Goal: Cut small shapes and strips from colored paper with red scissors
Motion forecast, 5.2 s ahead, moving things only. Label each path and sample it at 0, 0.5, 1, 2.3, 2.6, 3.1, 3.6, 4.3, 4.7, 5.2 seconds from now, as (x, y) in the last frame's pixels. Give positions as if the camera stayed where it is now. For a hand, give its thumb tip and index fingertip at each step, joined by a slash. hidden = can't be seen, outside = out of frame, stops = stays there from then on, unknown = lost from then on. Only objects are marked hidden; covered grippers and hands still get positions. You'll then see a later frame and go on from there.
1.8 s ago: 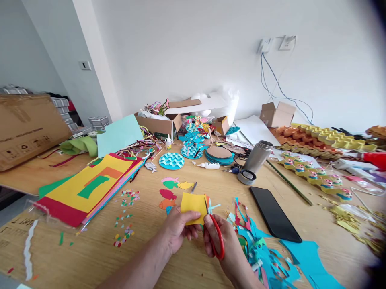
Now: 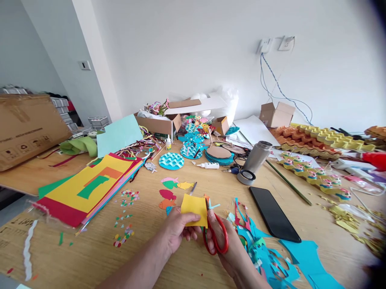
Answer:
red-handled scissors: (213, 225) (203, 233) (203, 231) (205, 229) (205, 228) stops
small yellow paper piece: (194, 210) (179, 196) (181, 197) (185, 200) (185, 200) (185, 201) (185, 201) (186, 202) (187, 203) (188, 204)
left hand: (200, 215)/(201, 220) (186, 197)/(185, 197) (189, 199)/(187, 197) (194, 203)/(193, 201) (194, 204)/(194, 201) (193, 203)/(193, 200) (194, 204)/(194, 201) (195, 205)/(194, 206) (194, 206)/(194, 207) (195, 208)/(195, 210)
right hand: (210, 208)/(207, 236) (192, 223)/(197, 236) (192, 223)/(198, 235) (195, 221)/(199, 235) (195, 221)/(200, 234) (195, 221)/(200, 234) (194, 222)/(201, 232) (194, 220)/(201, 231) stops

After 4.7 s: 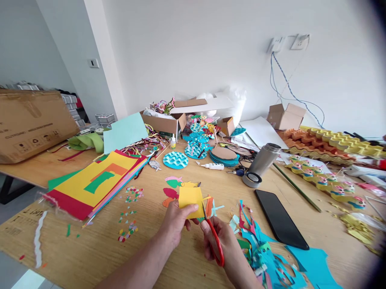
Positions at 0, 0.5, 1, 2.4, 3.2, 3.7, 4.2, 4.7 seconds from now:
small yellow paper piece: (191, 202) (193, 204) (193, 204) (195, 208) (197, 209) (198, 211) (199, 212) (193, 206)
left hand: (199, 206)/(198, 208) (200, 208)/(199, 210) (201, 209)/(200, 213) (203, 212)/(202, 217) (205, 214)/(204, 219) (207, 215)/(206, 220) (209, 216)/(207, 223) (202, 210)/(201, 213)
right hand: (199, 219)/(204, 232) (200, 218)/(204, 230) (202, 217)/(203, 230) (203, 216)/(205, 230) (207, 214)/(206, 230) (208, 212)/(204, 229) (211, 211)/(204, 228) (212, 211)/(209, 233)

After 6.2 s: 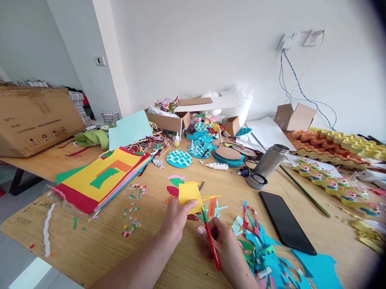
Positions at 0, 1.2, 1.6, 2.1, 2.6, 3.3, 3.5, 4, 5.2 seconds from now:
small yellow paper piece: (190, 197) (191, 198) (191, 198) (191, 199) (191, 199) (193, 201) (193, 201) (194, 202) (195, 204)
left hand: (199, 200)/(199, 198) (200, 202)/(200, 200) (201, 202)/(200, 200) (201, 202)/(201, 200) (201, 203)/(200, 200) (202, 204)/(202, 202) (202, 204)/(202, 202) (204, 207)/(204, 204) (204, 209)/(205, 209)

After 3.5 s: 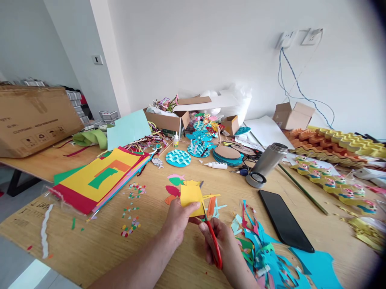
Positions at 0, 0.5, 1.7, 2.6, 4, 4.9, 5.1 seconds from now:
small yellow paper piece: (192, 201) (193, 202) (195, 204) (196, 206) (198, 208) (199, 210) (200, 210)
left hand: (202, 203)/(201, 201) (204, 206)/(203, 203) (204, 208)/(204, 208) (206, 211)/(206, 211) (207, 213)/(207, 215) (210, 216)/(211, 220) (214, 215)/(217, 223)
right hand: (197, 221)/(206, 233) (199, 219)/(206, 232) (199, 218)/(207, 231) (199, 218)/(207, 231) (204, 215)/(207, 228) (209, 213)/(208, 227) (209, 212)/(206, 226)

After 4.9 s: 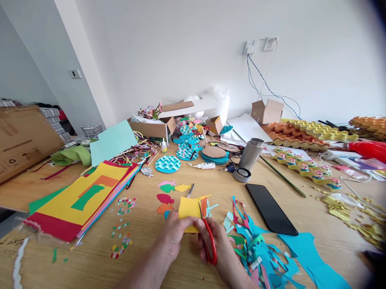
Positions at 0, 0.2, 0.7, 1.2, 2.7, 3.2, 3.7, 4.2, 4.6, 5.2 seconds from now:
small yellow paper piece: (189, 214) (190, 215) (191, 215) (180, 203) stops
left hand: (200, 219)/(201, 223) (203, 217)/(206, 225) (204, 215)/(210, 225) (190, 206)/(189, 204) (189, 209)/(186, 207) (191, 210)/(188, 205) stops
right hand: (197, 216)/(200, 230) (198, 215)/(198, 230) (198, 214)/(199, 228) (194, 217)/(198, 233) (189, 224)/(195, 238) (190, 224)/(195, 237) (191, 223)/(196, 236) stops

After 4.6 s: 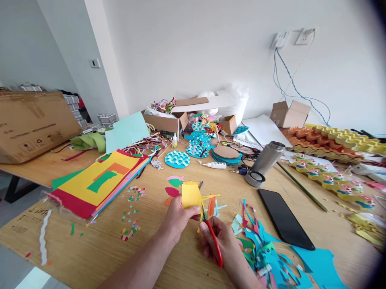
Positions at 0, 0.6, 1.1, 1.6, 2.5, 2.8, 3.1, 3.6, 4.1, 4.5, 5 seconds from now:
small yellow paper piece: (191, 197) (192, 198) (191, 198) (191, 198) (192, 200) (191, 201) (192, 203) stops

